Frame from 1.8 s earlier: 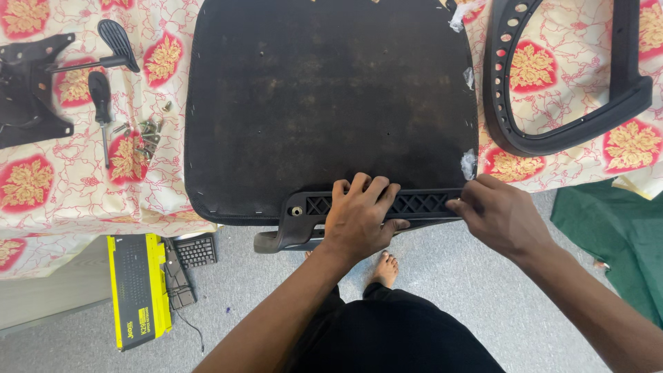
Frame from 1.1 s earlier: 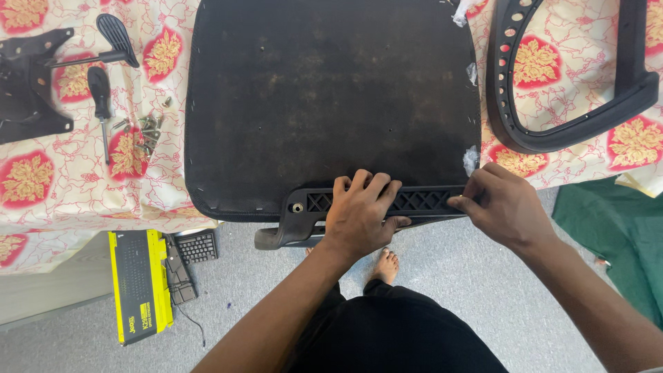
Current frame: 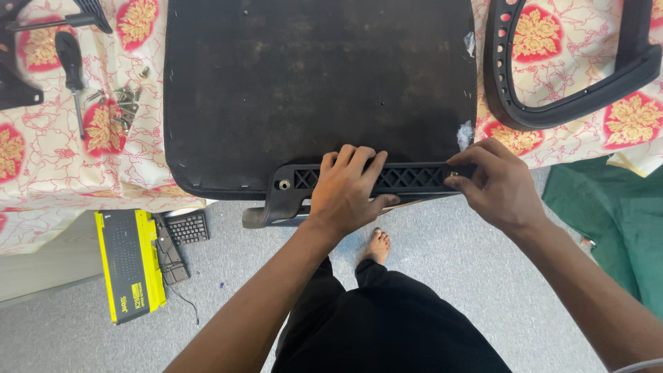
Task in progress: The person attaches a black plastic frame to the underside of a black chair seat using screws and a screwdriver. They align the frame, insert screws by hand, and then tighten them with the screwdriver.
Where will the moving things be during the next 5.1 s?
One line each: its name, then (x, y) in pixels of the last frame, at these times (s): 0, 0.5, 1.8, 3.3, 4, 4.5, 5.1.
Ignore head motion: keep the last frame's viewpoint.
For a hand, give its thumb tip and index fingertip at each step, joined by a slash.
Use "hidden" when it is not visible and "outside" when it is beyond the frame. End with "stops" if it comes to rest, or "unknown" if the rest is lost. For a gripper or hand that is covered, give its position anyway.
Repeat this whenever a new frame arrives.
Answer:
left hand: (397, 202)/(383, 155) (356, 204)/(350, 161) (354, 203)/(347, 161) (299, 205)/(283, 168) stops
right hand: (448, 182)/(455, 167) (445, 178)/(460, 173) (414, 193)/(428, 153) (374, 203)/(373, 167) stops

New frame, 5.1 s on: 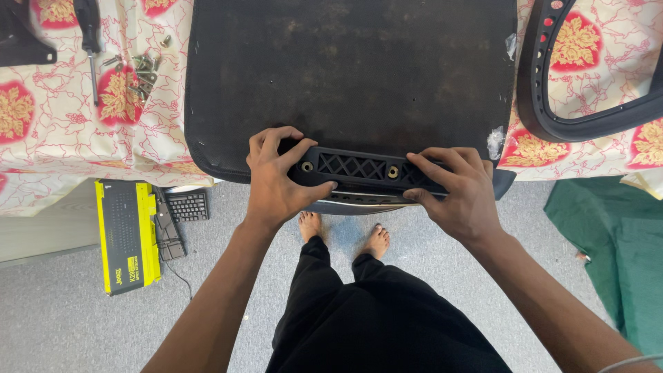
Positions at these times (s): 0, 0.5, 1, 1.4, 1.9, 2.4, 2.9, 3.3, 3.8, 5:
brass-colored screw: hidden hidden hidden hidden hidden hidden hidden hidden (170, 70) (387, 153)
left hand: (330, 190)/(315, 152) (330, 190)/(315, 153) (332, 192)/(317, 152) (331, 188)/(314, 147) (254, 100)/(250, 97) (181, 67)/(174, 64) (165, 87)/(158, 84) (171, 87)/(158, 83) (158, 60)/(149, 57) (386, 151)/(376, 141)
right hand: (405, 198)/(410, 162) (407, 199)/(411, 162) (392, 202)/(401, 155) (357, 191)/(356, 152) (360, 190)/(358, 152) (368, 196)/(369, 155) (368, 196)/(369, 157) (367, 195)/(368, 155) (368, 194)/(367, 154) (392, 159)/(387, 152)

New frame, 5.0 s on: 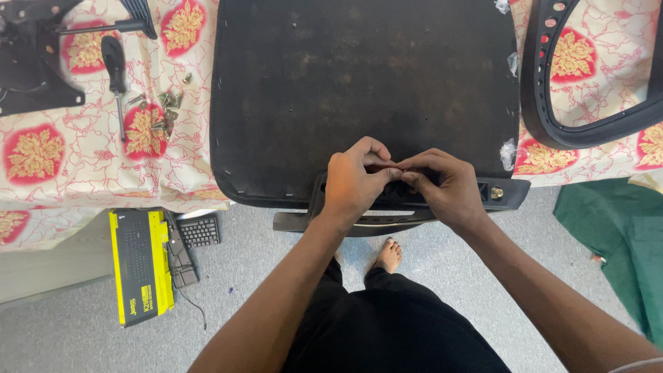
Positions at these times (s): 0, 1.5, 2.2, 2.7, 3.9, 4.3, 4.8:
brass-colored screw: (399, 170) hidden (411, 187) stops
left hand: (398, 168)/(388, 159) (381, 204)/(385, 183) stops
right hand: (405, 175)/(399, 168) (407, 188)/(415, 186) (408, 196)/(411, 182) (411, 190)/(413, 185) (411, 190)/(416, 184) (394, 183)/(421, 190) (409, 191)/(414, 184)

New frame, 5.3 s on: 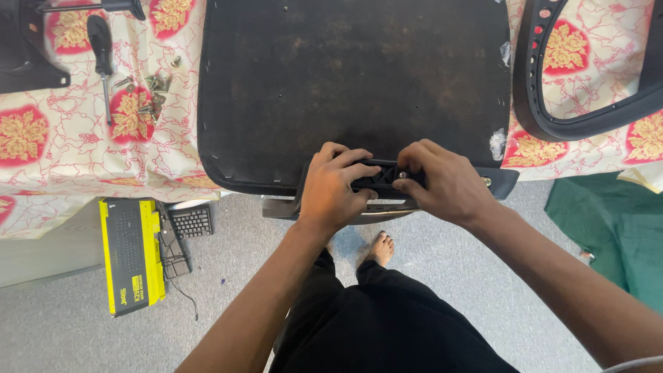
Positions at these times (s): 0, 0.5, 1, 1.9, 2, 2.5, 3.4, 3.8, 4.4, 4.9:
right hand: (393, 182)/(405, 167) (392, 182)/(406, 172) (393, 183)/(406, 169) (389, 167)/(416, 196) (388, 174)/(420, 193) (387, 175)/(416, 188) (393, 172)/(418, 190) (393, 180)/(411, 177) (383, 153)/(400, 160) (382, 180)/(391, 161)

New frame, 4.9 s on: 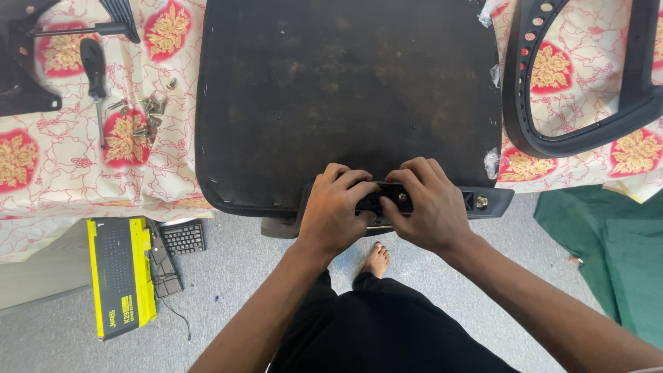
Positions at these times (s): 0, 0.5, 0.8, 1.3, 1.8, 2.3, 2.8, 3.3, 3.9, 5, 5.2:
brass-colored screw: hidden hidden hidden hidden hidden (193, 118) (279, 141) (370, 166) (377, 167) (357, 200) (356, 197)
left hand: (367, 212)/(375, 189) (358, 203)/(368, 179) (307, 159)/(303, 146) (164, 140)/(149, 137) (147, 141)/(141, 135) (209, 104)/(207, 102) (377, 165)/(373, 162) (375, 172)/(370, 156) (345, 221)/(349, 166) (346, 225)/(336, 167) (345, 223)/(338, 167)
right hand: (384, 200)/(394, 182) (366, 192)/(367, 173) (362, 180)/(362, 175) (361, 175)/(362, 173) (361, 175)/(363, 171) (359, 178)/(364, 164) (372, 171)/(373, 157) (374, 170)/(375, 162) (378, 173)/(384, 169) (361, 207)/(363, 195) (358, 202)/(360, 193)

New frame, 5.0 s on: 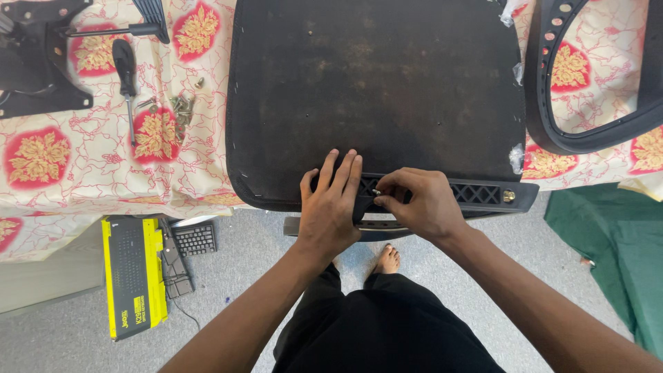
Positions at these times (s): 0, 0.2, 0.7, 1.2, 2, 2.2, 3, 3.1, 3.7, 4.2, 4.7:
brass-colored screw: (376, 193) (375, 190) (375, 190) (377, 190) (385, 187) (383, 188) (383, 186) (383, 187) (351, 188) stops
left hand: (362, 218)/(356, 161) (361, 216)/(358, 161) (362, 215)/(358, 160) (362, 213)/(349, 158) (359, 211)/(352, 164) (356, 211)/(351, 163) (361, 215)/(347, 172) (362, 211)/(347, 171) (352, 203)/(346, 170) stops
right hand: (380, 200)/(381, 188) (377, 195)/(379, 186) (376, 194)/(378, 188) (380, 198)/(381, 185) (390, 193)/(389, 183) (389, 193)/(389, 183) (389, 192)/(388, 181) (390, 192)/(390, 181) (356, 190)/(355, 182) stops

